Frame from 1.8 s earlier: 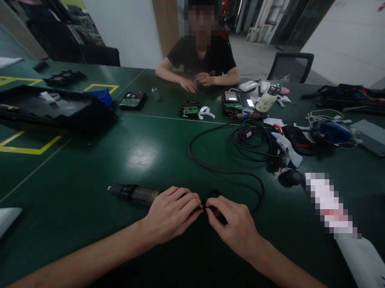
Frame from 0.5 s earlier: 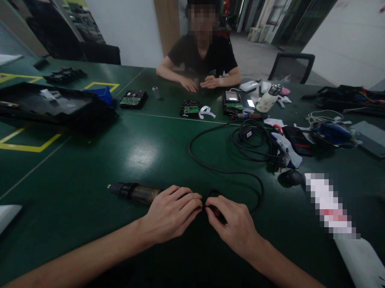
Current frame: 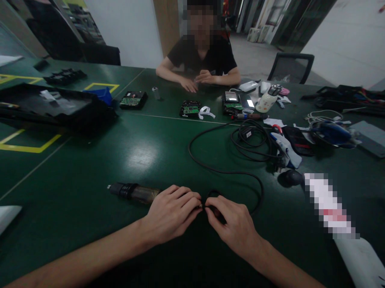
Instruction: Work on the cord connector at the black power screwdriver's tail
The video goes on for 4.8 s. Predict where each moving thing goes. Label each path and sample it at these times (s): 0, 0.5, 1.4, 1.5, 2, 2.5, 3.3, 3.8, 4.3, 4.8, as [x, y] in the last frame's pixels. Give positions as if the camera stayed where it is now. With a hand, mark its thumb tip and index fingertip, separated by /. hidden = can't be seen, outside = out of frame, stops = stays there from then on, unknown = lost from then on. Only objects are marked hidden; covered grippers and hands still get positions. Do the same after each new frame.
black power screwdriver: [152, 196] [151, 196] [152, 196] [151, 196] [151, 196] [151, 195] [151, 200] [153, 202] [152, 198] [69, 176]
black power cord with connector: [232, 173] [232, 173] [232, 173] [232, 173] [232, 173] [232, 173] [235, 174] [236, 177] [234, 176] [185, 172]
left hand: [199, 209]/[201, 203] [200, 211]/[202, 201] [199, 210]/[203, 203] [199, 209]/[200, 203] [200, 211]/[202, 201] [199, 211]/[203, 203] [200, 211]/[201, 205] [203, 216]/[203, 204] [195, 212]/[201, 203] [109, 179]/[119, 173]
right hand: [210, 208]/[206, 207] [210, 209]/[206, 207] [210, 208]/[206, 207] [210, 208]/[206, 207] [210, 208]/[205, 207] [210, 208]/[206, 207] [210, 210]/[206, 207] [214, 212]/[210, 210] [210, 216]/[206, 213] [216, 214]/[207, 205]

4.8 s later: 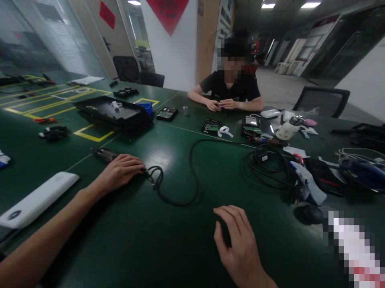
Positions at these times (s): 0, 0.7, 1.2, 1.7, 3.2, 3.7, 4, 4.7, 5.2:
black power screwdriver: [117, 161] [161, 179] [173, 182] [172, 186] [178, 185] stops
black power cord with connector: [197, 180] [225, 187] [245, 197] [244, 197] [247, 192] stops
left hand: [140, 170]/[146, 168] [192, 202]/[188, 201] [202, 209]/[202, 194] [202, 207]/[207, 200] [212, 206]/[216, 200] stops
right hand: [220, 222]/[213, 210] [209, 232]/[206, 220] [223, 221]/[217, 216] [219, 221]/[211, 210] [224, 210]/[219, 205] stops

